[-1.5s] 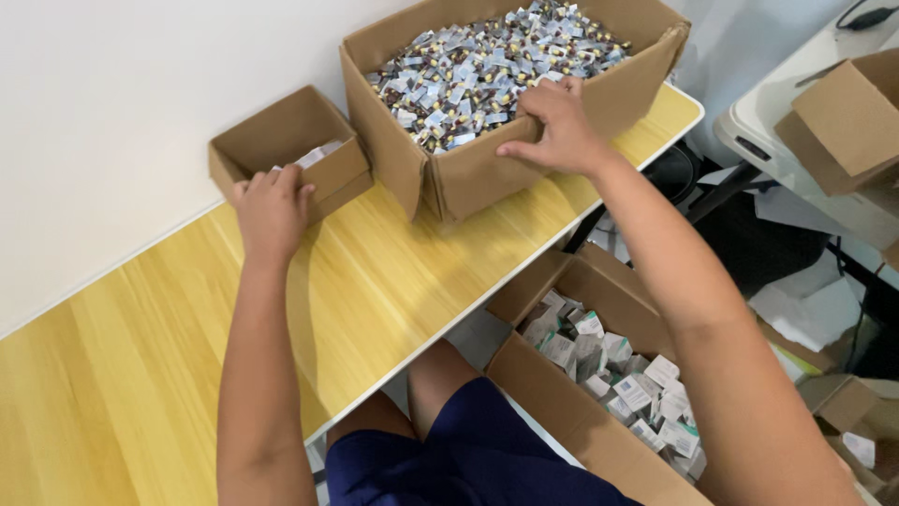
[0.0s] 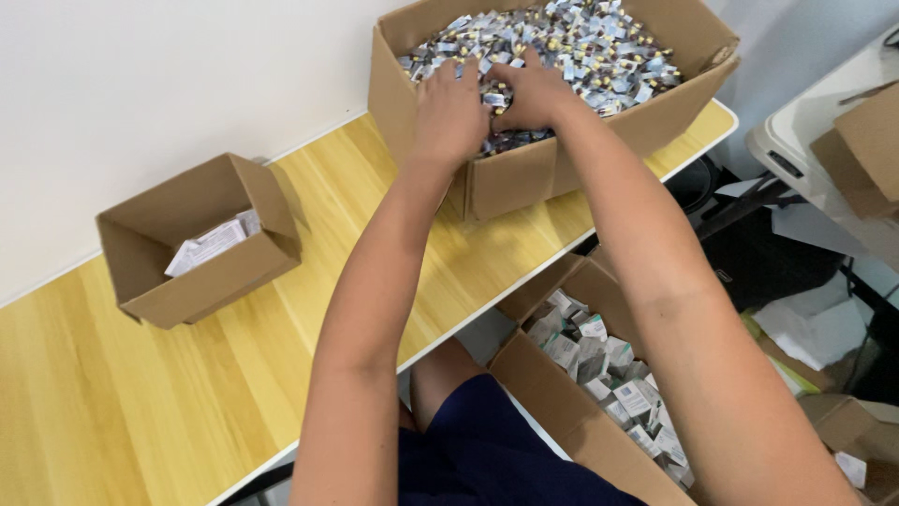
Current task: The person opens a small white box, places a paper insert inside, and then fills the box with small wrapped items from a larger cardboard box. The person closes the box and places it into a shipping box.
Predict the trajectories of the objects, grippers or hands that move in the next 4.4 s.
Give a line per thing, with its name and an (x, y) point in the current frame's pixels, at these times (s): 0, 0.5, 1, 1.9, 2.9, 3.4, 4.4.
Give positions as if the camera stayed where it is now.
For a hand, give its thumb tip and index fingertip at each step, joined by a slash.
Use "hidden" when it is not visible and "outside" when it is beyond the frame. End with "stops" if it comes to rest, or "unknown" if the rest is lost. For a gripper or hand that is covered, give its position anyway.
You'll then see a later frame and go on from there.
small cardboard box of leaflets: (199, 242) (183, 230) (164, 274) stops
small white carton: hidden hidden hidden (639, 311) (303, 248) (266, 235) (220, 230)
left hand: (485, 106)/(472, 56) (306, 182)/(287, 174) (608, 206)/(623, 176) (616, 335)/(619, 286) (297, 279)/(295, 210) (262, 259)/(237, 236) (275, 254)/(235, 222)
right hand: (493, 131)/(487, 75) (510, 81)/(527, 67) unknown

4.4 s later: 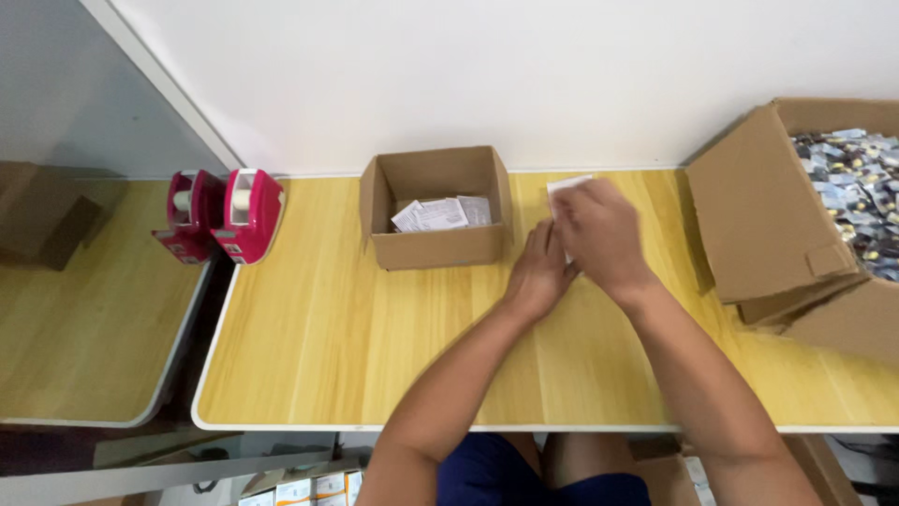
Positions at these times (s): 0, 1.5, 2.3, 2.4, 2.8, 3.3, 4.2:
small white carton: (566, 218) (558, 233) (553, 235) (554, 235) (588, 252) (572, 247) (558, 223)
folded printed paper insert: hidden (586, 211) (594, 219) (595, 219) (609, 247) (589, 255) (585, 244)
left hand: (587, 261)/(570, 215) (582, 257)/(553, 205) (584, 258)/(558, 208) (584, 258)/(560, 208) (598, 284)/(598, 222) (591, 281)/(584, 217) (585, 271)/(569, 208)
right hand: (555, 206)/(557, 203) (613, 207)/(615, 197) (628, 215)/(615, 216) (630, 214)/(617, 215) (627, 247)/(614, 237) (603, 248)/(592, 237) (735, 236)/(717, 221)

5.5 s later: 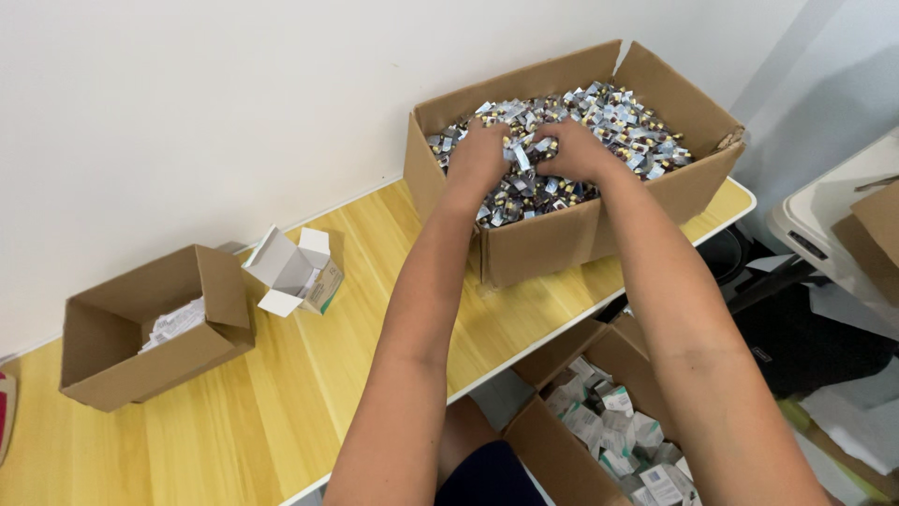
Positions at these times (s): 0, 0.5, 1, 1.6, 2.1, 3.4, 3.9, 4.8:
handful of wrapped capsules: (527, 149) (535, 133) (444, 153) (347, 333) (337, 338) stops
handful of wrapped capsules: hidden hidden hidden hidden hidden (537, 142) (473, 144) (291, 335)
left hand: (504, 165)/(509, 136) (518, 147)/(514, 122) (435, 190)/(426, 159) (337, 347)/(332, 322) (335, 350)/(324, 318) (513, 145)/(511, 137) (449, 144)/(446, 141) (309, 337)/(298, 323)
right hand: (539, 174)/(540, 143) (546, 156)/(547, 126) (449, 170)/(445, 139) (362, 350)/(349, 328) (351, 356)/(333, 333) (549, 135)/(558, 126) (489, 115)/(489, 118) (328, 337)/(322, 323)

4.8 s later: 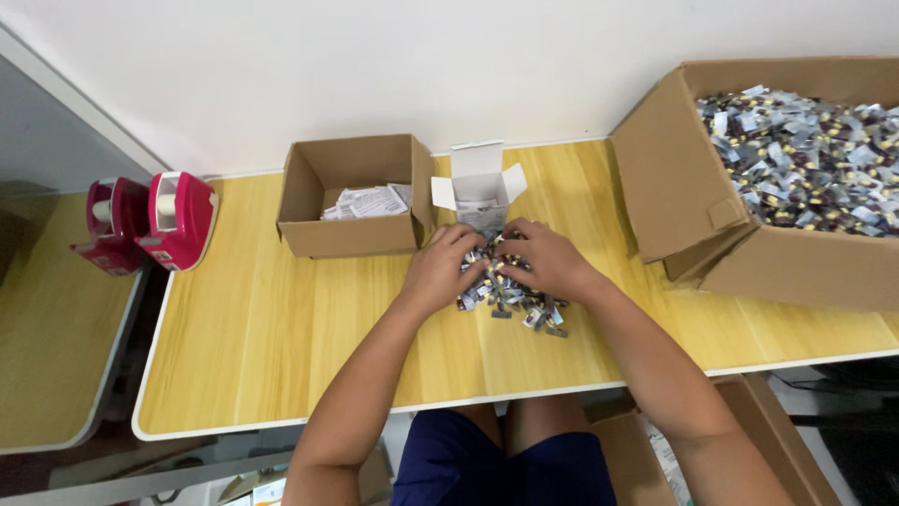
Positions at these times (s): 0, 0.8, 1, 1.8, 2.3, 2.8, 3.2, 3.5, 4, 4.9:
small white carton: (480, 195) (480, 195) (480, 195) (480, 195) (480, 195) (478, 186) (488, 198) (489, 197) (483, 215) (487, 187)
left hand: (486, 264)/(480, 246) (423, 207)/(420, 200) (446, 224)/(446, 218) (472, 262)/(478, 244) (467, 225)/(462, 218) (479, 212)/(473, 204) (483, 221)/(477, 210) (482, 228)/(473, 208) (484, 229)/(477, 211) (475, 215)/(475, 200)
right hand: (503, 272)/(499, 256) (524, 249)/(506, 245) (526, 246)/(511, 241) (529, 202)/(536, 197) (517, 262)/(513, 248) (519, 251)/(518, 243) (521, 225)/(528, 222) (521, 222)/(528, 219) (519, 225)/(523, 224) (522, 254)/(513, 239)

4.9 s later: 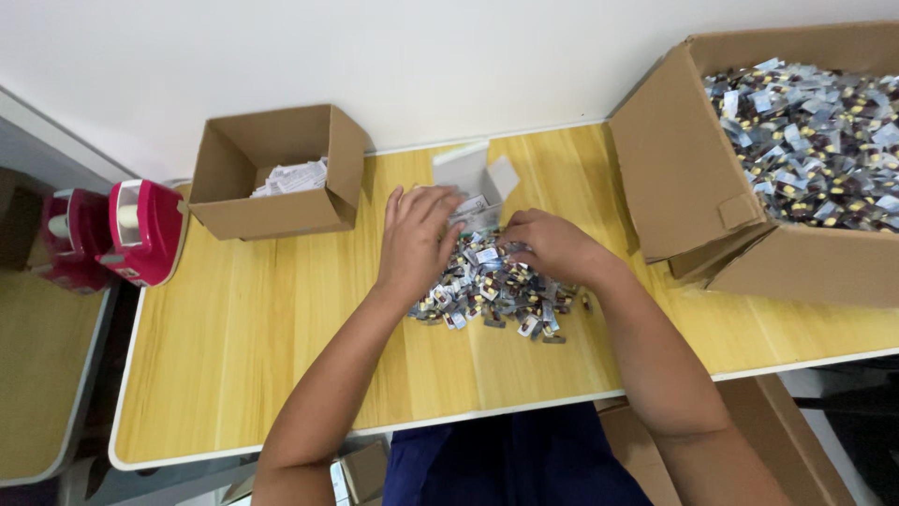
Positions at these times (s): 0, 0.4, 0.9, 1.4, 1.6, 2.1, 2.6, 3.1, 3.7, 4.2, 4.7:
small white carton: (471, 193) (468, 200) (472, 228) (473, 204) (473, 196) stops
left hand: (458, 227)/(457, 210) (442, 259)/(429, 234) (445, 225)/(434, 225) (430, 216)/(425, 218) (417, 236)/(417, 225) (428, 261)/(431, 245) (428, 244)/(424, 232) (422, 227)/(418, 214) (473, 198)/(472, 183) (461, 260)/(458, 248) (469, 256)/(460, 254)
right hand: (512, 263)/(502, 247) (512, 246)/(508, 241) (493, 271)/(492, 267) (499, 208)/(498, 202) (492, 207)/(489, 198) (487, 259)/(482, 251) (461, 243)/(462, 237) (463, 247)/(467, 239) (564, 195)/(567, 193) (511, 244)/(511, 240) (505, 223)/(507, 218)

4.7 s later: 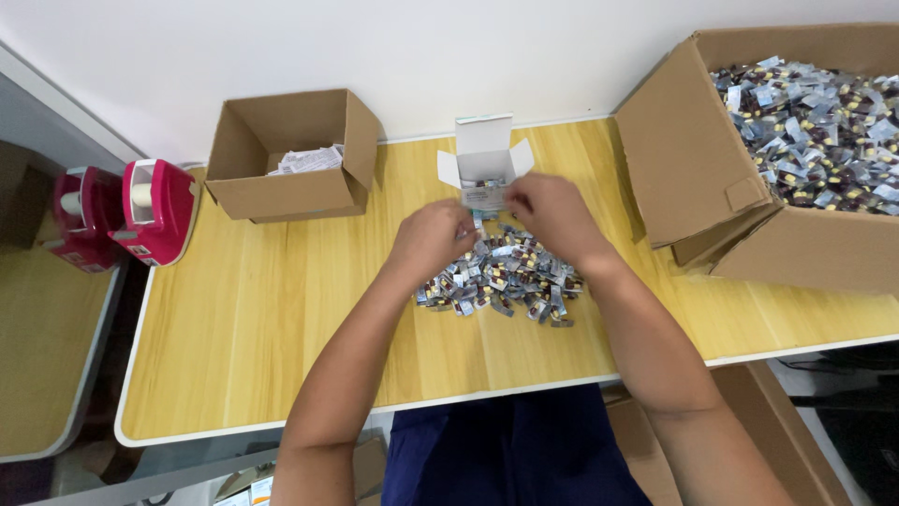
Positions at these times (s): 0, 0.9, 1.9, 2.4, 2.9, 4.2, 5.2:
left hand: (473, 234)/(464, 233) (457, 237)/(465, 232) (477, 228)/(470, 220) (466, 223)/(467, 224) (465, 177)/(461, 176) (455, 218)/(452, 217) (458, 198)/(460, 186)
right hand: (509, 203)/(512, 198) (521, 220)/(522, 216) (518, 224)/(521, 212) (500, 178)/(498, 165) (489, 225)/(493, 224) (479, 234)/(476, 225) (483, 236)/(477, 230)

